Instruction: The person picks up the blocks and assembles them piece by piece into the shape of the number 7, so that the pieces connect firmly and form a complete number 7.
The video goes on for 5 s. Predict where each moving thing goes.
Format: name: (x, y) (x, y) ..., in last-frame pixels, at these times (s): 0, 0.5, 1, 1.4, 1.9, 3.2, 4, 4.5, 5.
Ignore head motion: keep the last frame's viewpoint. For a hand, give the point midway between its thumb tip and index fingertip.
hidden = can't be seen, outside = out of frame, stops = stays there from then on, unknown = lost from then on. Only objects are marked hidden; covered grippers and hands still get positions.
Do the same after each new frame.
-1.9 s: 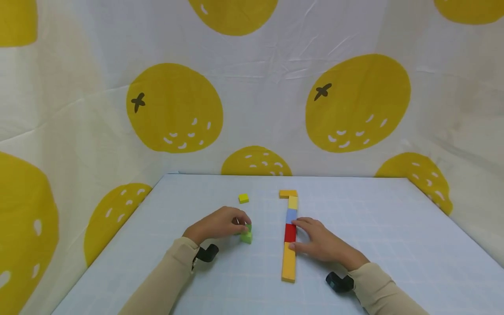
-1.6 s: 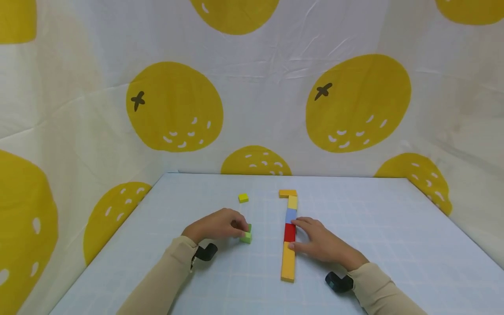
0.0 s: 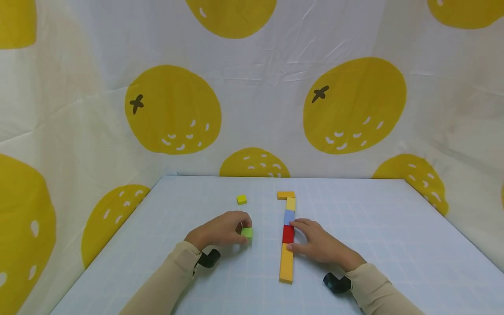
small light green block: (247, 233) (249, 229) (247, 219) (247, 218) (256, 218) (262, 206) (267, 203) (267, 198) (269, 198)
left hand: (248, 239) (250, 234) (248, 223) (248, 221) (259, 221) (265, 210) (270, 206) (269, 201) (271, 201)

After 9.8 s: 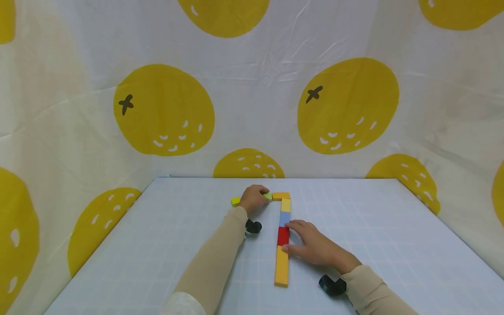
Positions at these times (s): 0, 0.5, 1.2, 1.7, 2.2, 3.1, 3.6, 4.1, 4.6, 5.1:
left hand: (268, 199) (266, 198) (266, 196) (266, 197) (266, 197) (259, 198) (246, 207) (236, 208) (231, 221) (234, 229)

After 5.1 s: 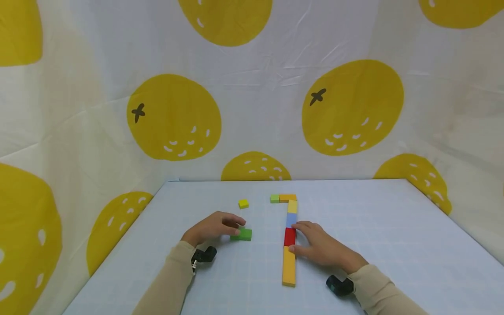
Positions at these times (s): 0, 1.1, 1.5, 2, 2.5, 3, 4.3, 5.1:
dark green rectangular block: (243, 234) (242, 234) (243, 234) (243, 234) (244, 230) (245, 224) (251, 209) (257, 205)
left hand: (241, 230) (243, 236) (243, 236) (244, 237) (245, 233) (246, 228) (252, 212) (258, 206)

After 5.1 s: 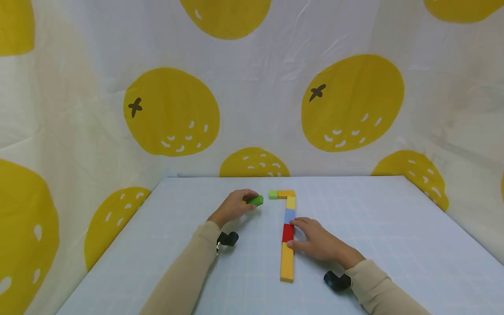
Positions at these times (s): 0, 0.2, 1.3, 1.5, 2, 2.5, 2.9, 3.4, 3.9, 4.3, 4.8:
dark green rectangular block: (256, 201) (258, 201) (260, 191) (260, 189) (259, 189) (262, 192) (264, 193) stops
left hand: (256, 203) (258, 204) (260, 193) (260, 190) (259, 190) (260, 193) (262, 194) stops

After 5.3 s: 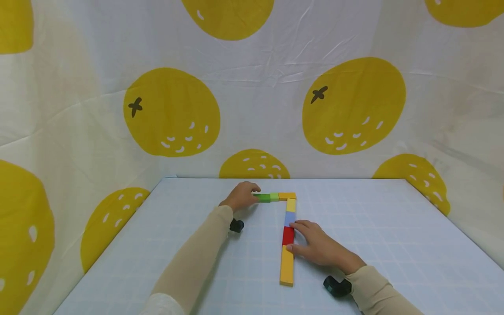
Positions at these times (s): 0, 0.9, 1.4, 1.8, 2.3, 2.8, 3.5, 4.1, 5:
left hand: (259, 196) (259, 197) (268, 197) (270, 198) (270, 199) (267, 199) (269, 199) (269, 198) (261, 195)

